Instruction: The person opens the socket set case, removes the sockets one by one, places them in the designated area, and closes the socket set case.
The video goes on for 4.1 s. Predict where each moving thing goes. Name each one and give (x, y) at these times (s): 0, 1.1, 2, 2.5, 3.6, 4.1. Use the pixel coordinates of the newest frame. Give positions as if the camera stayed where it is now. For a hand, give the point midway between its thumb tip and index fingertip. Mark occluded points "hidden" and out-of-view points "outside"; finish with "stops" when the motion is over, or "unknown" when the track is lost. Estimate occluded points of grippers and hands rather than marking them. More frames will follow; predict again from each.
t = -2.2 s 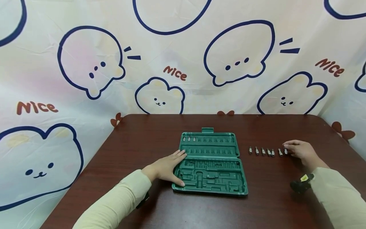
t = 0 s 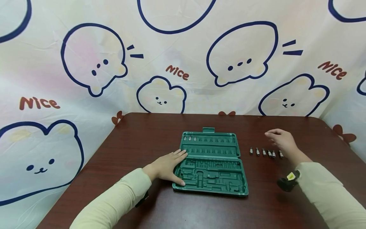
small silver bit socket: (195, 139) (195, 139) (195, 139) (195, 139) (196, 137) (201, 132)
right hand: (261, 133) (208, 131) (193, 135) (192, 135) (192, 134) (198, 128)

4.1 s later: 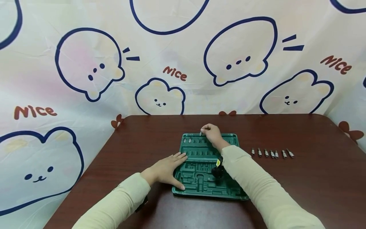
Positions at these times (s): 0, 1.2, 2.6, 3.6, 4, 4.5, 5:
small silver bit socket: (201, 134) (234, 137) hidden (295, 153) stops
right hand: (198, 130) (231, 131) unknown

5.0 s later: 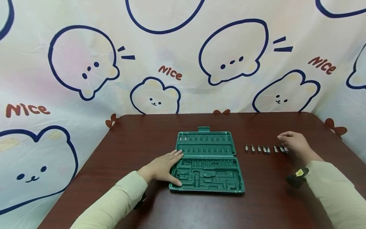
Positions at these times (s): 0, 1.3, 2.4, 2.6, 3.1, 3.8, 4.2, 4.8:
small silver bit socket: (185, 139) (185, 139) (185, 139) (185, 139) (185, 138) (185, 138) (186, 134) (198, 128)
right hand: (274, 137) (209, 132) (182, 135) (182, 135) (182, 134) (181, 134) (183, 131) (195, 124)

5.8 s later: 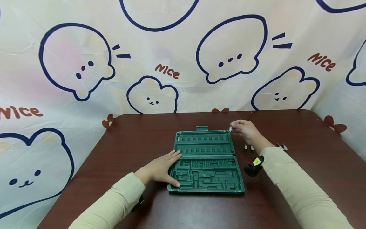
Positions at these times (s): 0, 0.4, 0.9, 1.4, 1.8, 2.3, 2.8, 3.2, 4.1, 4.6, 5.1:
small silver bit socket: (230, 129) (246, 132) (264, 136) (281, 139) (290, 145) stops
right hand: (227, 124) (243, 127) (260, 130) (277, 134) (285, 139) (284, 141) (283, 143) (283, 142) (263, 130) (237, 130) (211, 133)

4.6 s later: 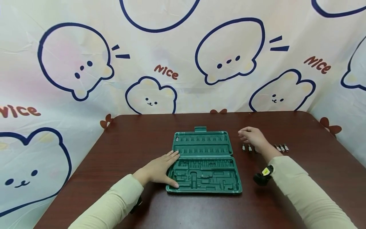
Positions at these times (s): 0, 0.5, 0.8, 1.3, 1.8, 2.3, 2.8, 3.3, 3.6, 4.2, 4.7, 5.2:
small silver bit socket: (177, 139) (177, 139) (177, 139) (177, 139) (177, 139) (177, 139) (177, 139) (177, 137) (177, 137) (185, 130) (202, 130) (227, 132)
right hand: (235, 131) (209, 133) (196, 133) (182, 134) (176, 136) (173, 137) (173, 135) (173, 135) (174, 133) (183, 125) (199, 125) (223, 126)

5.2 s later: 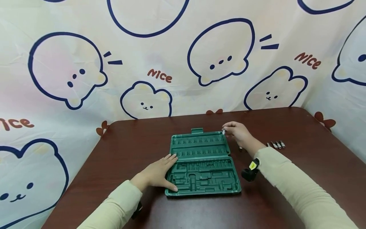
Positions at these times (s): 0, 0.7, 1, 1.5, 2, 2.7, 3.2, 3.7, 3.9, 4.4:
small silver bit socket: (224, 132) (266, 138) (281, 139) (290, 144) stops
right hand: (219, 127) (261, 132) (276, 133) (283, 138) (281, 140) (282, 139) (266, 130) (235, 128) (225, 130) (217, 134)

